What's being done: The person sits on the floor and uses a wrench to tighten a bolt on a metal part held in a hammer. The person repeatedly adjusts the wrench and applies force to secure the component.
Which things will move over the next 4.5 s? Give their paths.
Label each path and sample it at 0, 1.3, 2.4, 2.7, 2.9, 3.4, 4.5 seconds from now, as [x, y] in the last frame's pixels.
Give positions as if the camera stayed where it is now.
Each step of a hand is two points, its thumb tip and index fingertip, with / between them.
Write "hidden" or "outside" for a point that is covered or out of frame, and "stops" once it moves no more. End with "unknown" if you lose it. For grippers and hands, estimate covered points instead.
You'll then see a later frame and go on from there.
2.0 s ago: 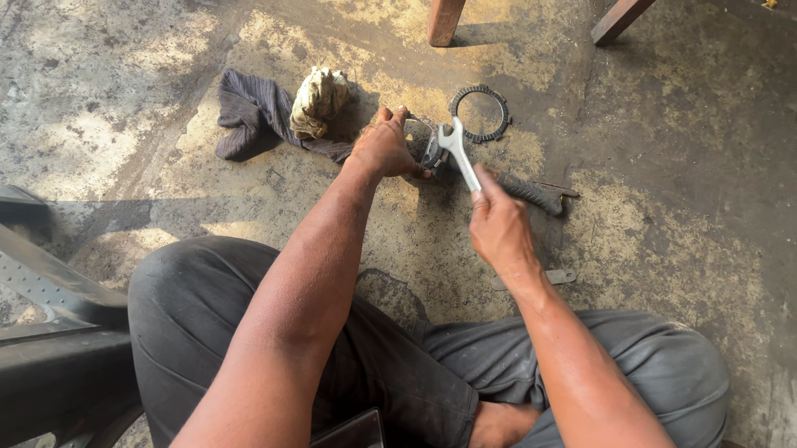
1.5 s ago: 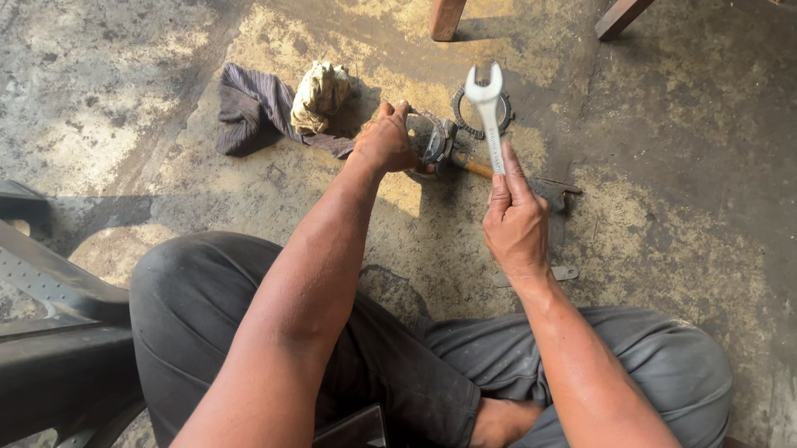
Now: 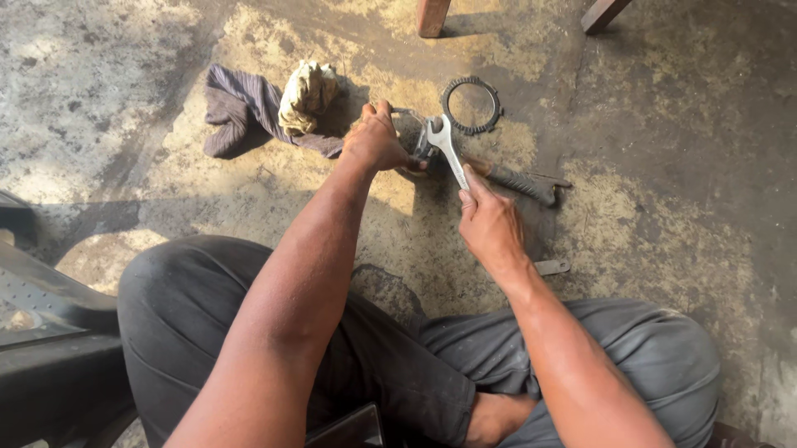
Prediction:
silver open-end wrench: [451, 154] [452, 147] [465, 134] [462, 141] [460, 140] [465, 127] [455, 146]
left hand: [426, 170]/[386, 108] [427, 174]/[388, 100] [423, 176]/[391, 99] [422, 176]/[395, 102] [420, 177]/[394, 104] [417, 178]/[394, 100] [419, 179]/[402, 98]
right hand: [467, 190]/[474, 159] [470, 182]/[470, 151] [476, 171]/[488, 145] [473, 173]/[479, 150] [474, 183]/[478, 160] [479, 171]/[488, 146] [467, 171]/[475, 150]

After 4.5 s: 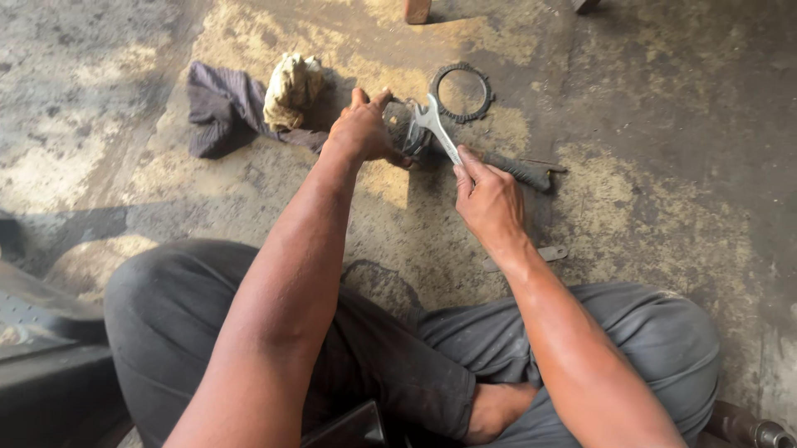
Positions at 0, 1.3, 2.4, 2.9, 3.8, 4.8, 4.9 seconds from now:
silver open-end wrench: [442, 136] [457, 116] [472, 99] [444, 137] [441, 140] [438, 137] [446, 119]
left hand: [408, 171]/[387, 88] [405, 173]/[383, 91] [423, 154]/[357, 89] stops
right hand: [455, 161]/[463, 138] [462, 157]/[472, 130] [484, 148]/[490, 122] [463, 170]/[463, 149] [463, 180]/[465, 150] [456, 174]/[458, 149] [463, 160]/[467, 130]

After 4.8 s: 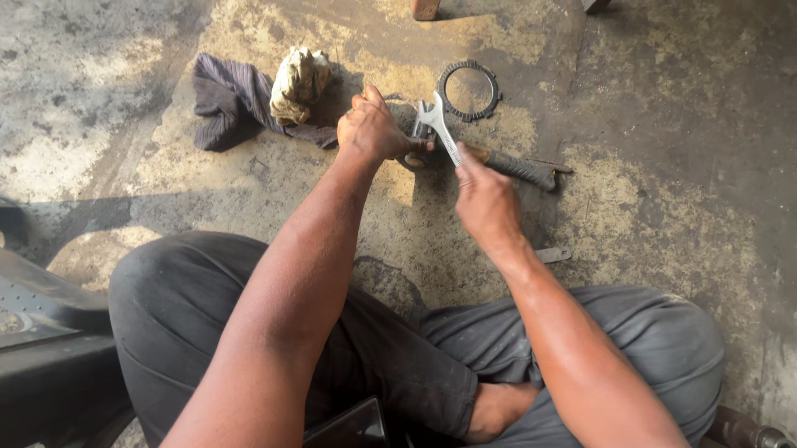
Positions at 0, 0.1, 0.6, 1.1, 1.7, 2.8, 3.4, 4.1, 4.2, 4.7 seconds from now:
silver open-end wrench: [445, 134] [454, 117] [452, 135] [455, 140] [447, 137] [446, 138] [451, 121] [464, 122] [446, 140] [472, 105]
left hand: [432, 151]/[359, 83] [431, 151]/[358, 84] [436, 150]/[360, 90] [415, 172]/[383, 93] [421, 172]/[393, 95] [424, 170]/[391, 96] [420, 170]/[389, 94] [422, 168]/[390, 99] [424, 168]/[388, 92] [420, 168]/[384, 99]
right hand: [462, 172]/[464, 147] [470, 158]/[474, 128] [466, 173]/[472, 147] [455, 176]/[469, 139] [466, 169]/[465, 142] [465, 174]/[466, 143] [463, 166]/[470, 132] [469, 168]/[482, 131] [463, 175]/[470, 144] [476, 157]/[489, 124]

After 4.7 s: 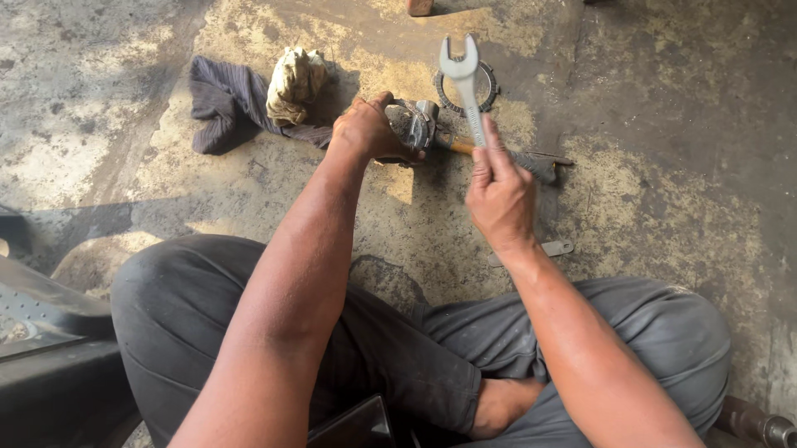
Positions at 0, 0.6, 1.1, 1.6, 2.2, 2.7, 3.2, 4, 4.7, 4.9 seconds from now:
silver open-end wrench: [470, 100] [471, 100] [439, 137] [464, 100] [459, 116] [459, 97] [441, 135] [450, 110] [467, 104] [440, 139]
right hand: [475, 152]/[486, 118] [478, 149]/[488, 116] [455, 169]/[460, 140] [472, 149]/[482, 118] [477, 155]/[483, 131] [472, 152]/[482, 120] [464, 170]/[470, 145] [468, 161]/[475, 130] [475, 156]/[485, 119] [461, 178]/[464, 147]

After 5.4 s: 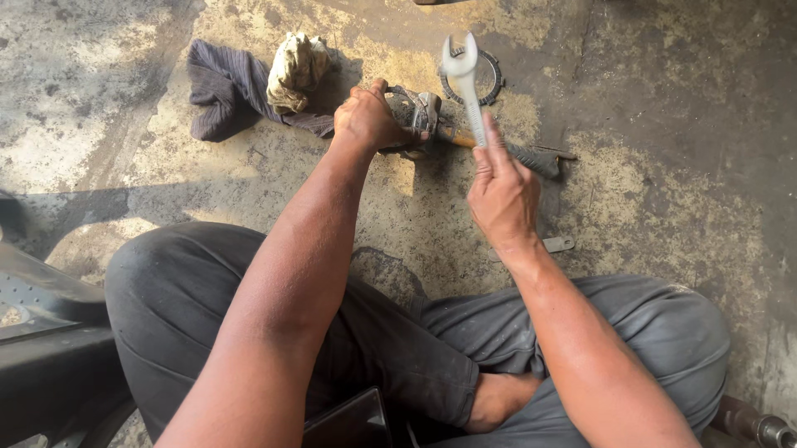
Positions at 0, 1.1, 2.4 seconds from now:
silver open-end wrench: [470, 97] [449, 127] [456, 117]
left hand: [425, 143]/[372, 84] [437, 137]/[373, 78] [421, 163]/[398, 78]
right hand: [480, 155]/[490, 121] [465, 162]/[468, 130] [474, 161]/[480, 131]

